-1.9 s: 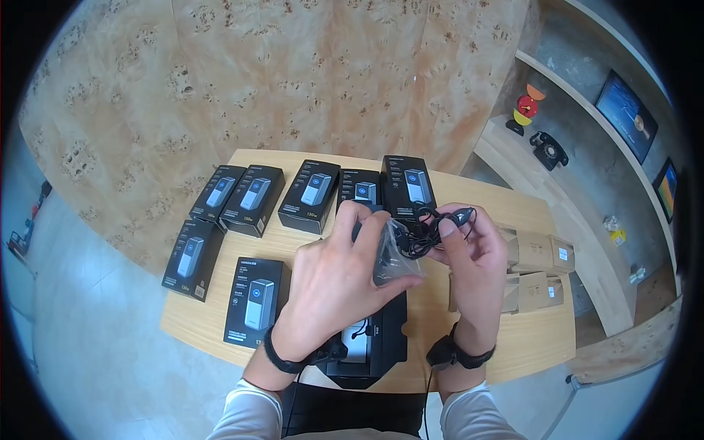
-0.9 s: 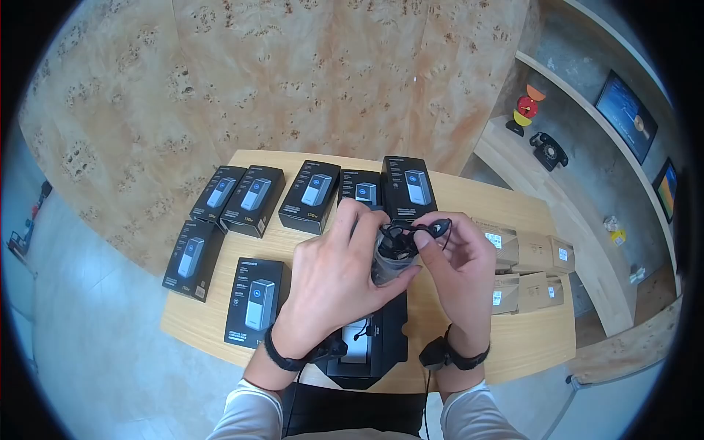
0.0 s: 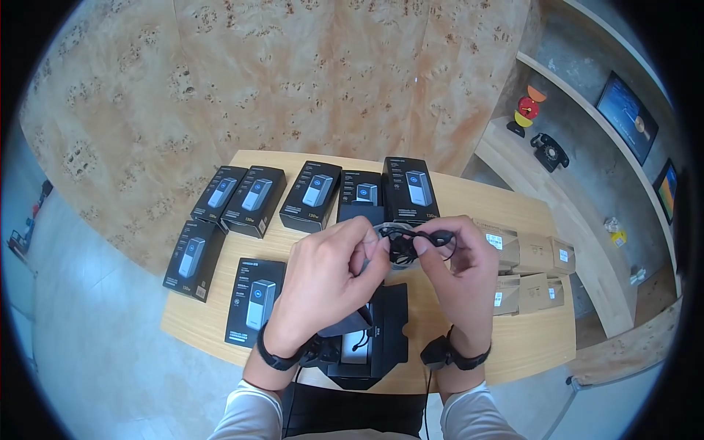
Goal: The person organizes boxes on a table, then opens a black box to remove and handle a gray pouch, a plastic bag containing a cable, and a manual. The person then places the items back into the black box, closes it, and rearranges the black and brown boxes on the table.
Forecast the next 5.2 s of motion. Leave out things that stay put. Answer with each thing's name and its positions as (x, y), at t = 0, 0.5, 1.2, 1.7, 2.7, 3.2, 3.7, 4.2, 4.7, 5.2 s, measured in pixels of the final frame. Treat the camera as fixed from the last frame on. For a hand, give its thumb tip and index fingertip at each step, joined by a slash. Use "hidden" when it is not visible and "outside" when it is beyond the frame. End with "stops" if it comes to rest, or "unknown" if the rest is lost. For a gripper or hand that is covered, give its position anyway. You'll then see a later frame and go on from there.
black cable: (405, 245) (401, 245) (409, 251) (405, 251) (398, 250) (392, 244) (380, 282) (376, 286) (376, 263) (387, 265)
clear plastic bag: (394, 249) (393, 252) (398, 259) (395, 255) (409, 249) (404, 244) (386, 278) (383, 283) (385, 257) (390, 257)
gray fabric pouch: (348, 321) (359, 313) (365, 319) (367, 318) (340, 314) (342, 307) (335, 321) (333, 325) (341, 313) (340, 315)
left hand: (382, 249)/(363, 255) (378, 237)/(363, 245) (391, 246)/(377, 250) (392, 250)/(380, 251) (363, 221)/(364, 225) (347, 208)/(352, 213) (385, 260)/(383, 239) (391, 272)/(393, 254) (368, 234)/(361, 230) (377, 246)/(370, 235)
right hand: (418, 243)/(423, 228) (411, 249)/(418, 237) (404, 255)/(405, 238) (396, 256)/(388, 251) (428, 268)/(428, 236) (421, 263)/(425, 234) (405, 278)/(395, 265) (402, 288)/(397, 273) (413, 261)/(412, 244) (424, 241)/(428, 239)

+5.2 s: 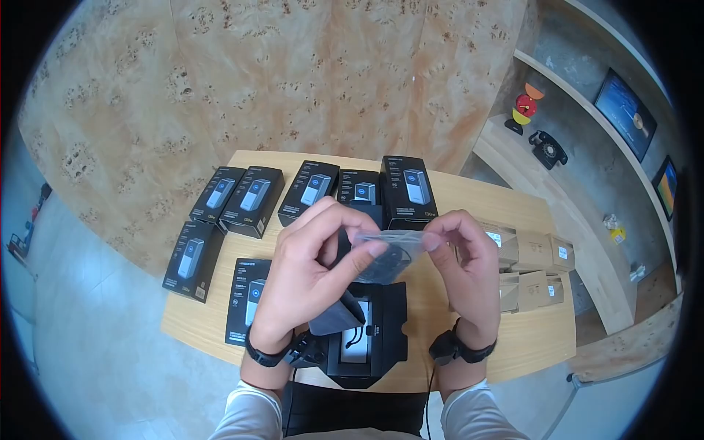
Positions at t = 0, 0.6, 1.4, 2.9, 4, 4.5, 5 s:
black cable: (385, 263) (382, 268) (381, 267) (384, 279) (391, 289) (389, 270) (402, 260)
clear plastic bag: (387, 255) (384, 262) (385, 261) (384, 274) (398, 282) (391, 266) (403, 253)
gray fabric pouch: (338, 313) (339, 313) (343, 312) (350, 323) (350, 326) (346, 316) (347, 307)
left hand: (374, 244)/(367, 233) (377, 244)/(368, 236) (374, 237)/(359, 236) (394, 266)/(385, 256) (392, 268)/(391, 261) (373, 250)/(367, 243) (348, 219)/(345, 218)
right hand: (421, 239)/(426, 237) (409, 249)/(414, 239) (413, 246)/(418, 236) (406, 259)/(414, 252) (408, 265)/(419, 255) (419, 252)/(432, 247) (445, 231)/(447, 227)

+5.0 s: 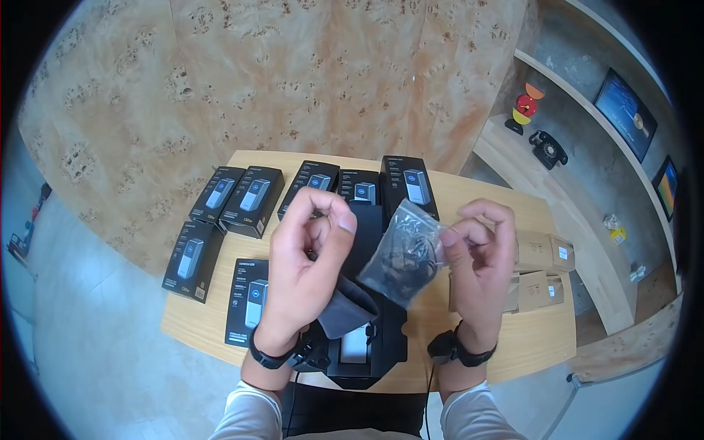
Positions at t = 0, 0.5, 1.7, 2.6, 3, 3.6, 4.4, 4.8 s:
black cable: (403, 261) hidden hidden (423, 233) (429, 234) (442, 243) hidden hidden
clear plastic bag: (404, 254) (387, 287) (415, 230) (430, 226) (436, 226) (449, 235) hidden hidden
gray fabric pouch: (347, 308) (352, 308) (381, 257) (390, 266) (391, 270) (392, 265) (384, 260) (394, 233)
left hand: (348, 220)/(345, 219) (351, 223)/(354, 232) (362, 245)/(349, 257) (380, 249)/(366, 262) (377, 246)/(363, 261) (379, 246)/(364, 261) (368, 237)/(354, 256) (371, 222)/(369, 239)
right hand: (446, 232)/(448, 228) (371, 292)/(376, 283) (408, 250)/(418, 245) (457, 244)/(465, 230) (462, 243)/(472, 231) (460, 245)/(471, 236) (404, 268)/(415, 244) (391, 261)/(415, 204)

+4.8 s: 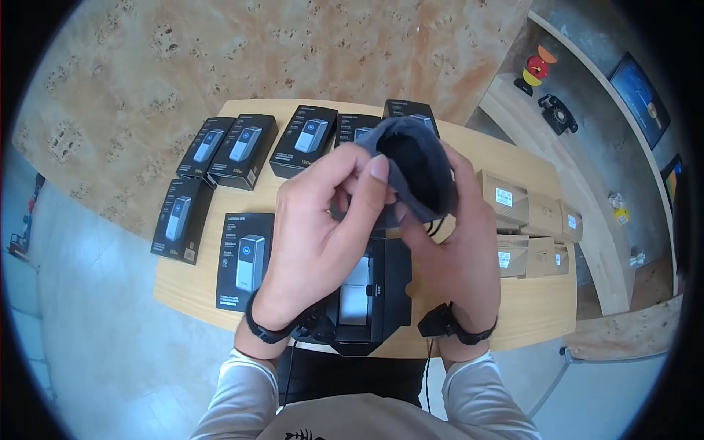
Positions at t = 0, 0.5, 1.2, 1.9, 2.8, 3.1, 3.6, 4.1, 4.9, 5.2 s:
gray fabric pouch: (405, 178) (441, 208) (452, 196) (448, 199) (356, 264) (355, 263) (347, 256) (394, 290) (348, 264) (351, 268)
left hand: (378, 163)/(374, 185) (348, 277)/(348, 256) (351, 305)/(356, 278) (353, 312)/(356, 279) (341, 309)/(311, 264) (337, 316)/(336, 286) (323, 321)/(323, 302) (403, 384)/(417, 376) (330, 324)/(331, 300) (339, 319)/(339, 290)
right hand: (400, 213)/(429, 145) (482, 215)/(481, 182) (483, 199)/(487, 172) (482, 206)/(486, 182) (387, 226)/(391, 219) (380, 228)/(382, 219) (390, 223)/(387, 215) (386, 225)/(386, 218) (382, 224)/(378, 219) (378, 231)/(376, 227)

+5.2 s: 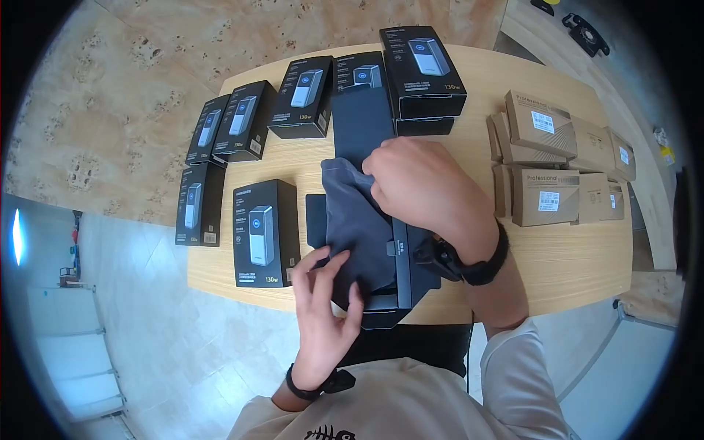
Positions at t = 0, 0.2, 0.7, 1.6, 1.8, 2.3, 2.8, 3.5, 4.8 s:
gray fabric pouch: (357, 228) (358, 220) (355, 215) (350, 230) (355, 229) (343, 239) (363, 245) (367, 252) hidden
left hand: (351, 288)/(345, 256) (370, 289)/(366, 256) (386, 292)/(383, 263) (396, 335)/(373, 282) (398, 333)/(369, 275) (405, 319)/(364, 263) (406, 320)/(369, 271) (369, 340)/(339, 315) (373, 299)/(374, 279)
right hand: (385, 179)/(384, 174) (386, 179)/(383, 169) (382, 196)/(376, 192) (365, 240)/(356, 220) (373, 241)/(362, 226) (359, 246)/(340, 217) (377, 253)/(366, 239) (387, 272)/(378, 252) (392, 282)/(380, 260)

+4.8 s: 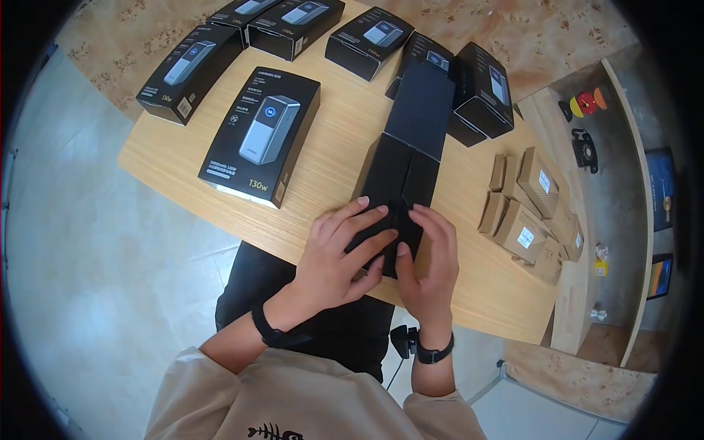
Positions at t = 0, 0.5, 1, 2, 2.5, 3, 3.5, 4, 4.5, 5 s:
black flip-lid box: (396, 203) (395, 202) (394, 206) (392, 207) (396, 210) (382, 210) (385, 207) (416, 212) (419, 221) (390, 237)
black printed 130W box sleeve: (262, 134) (262, 134) (262, 134) (262, 134) (262, 134) (262, 134) (272, 137) (302, 168) (288, 172) (288, 178)
left hand: (371, 258)/(391, 234) (371, 260)/(391, 228) (373, 259)/(389, 231) (359, 276)/(357, 205) (354, 282)/(372, 242) (315, 299)/(323, 285) (252, 177)/(227, 137) (250, 142)/(219, 109) (223, 153)/(226, 173) (222, 159)/(225, 181)
right hand: (405, 246)/(410, 216) (401, 233)/(399, 208) (453, 168)/(456, 146) (381, 276)/(391, 255) (382, 282)/(379, 266) (373, 237)/(388, 192) (369, 238)/(383, 185) (405, 244)/(420, 194) (406, 249)/(423, 203) (368, 277)/(368, 231)

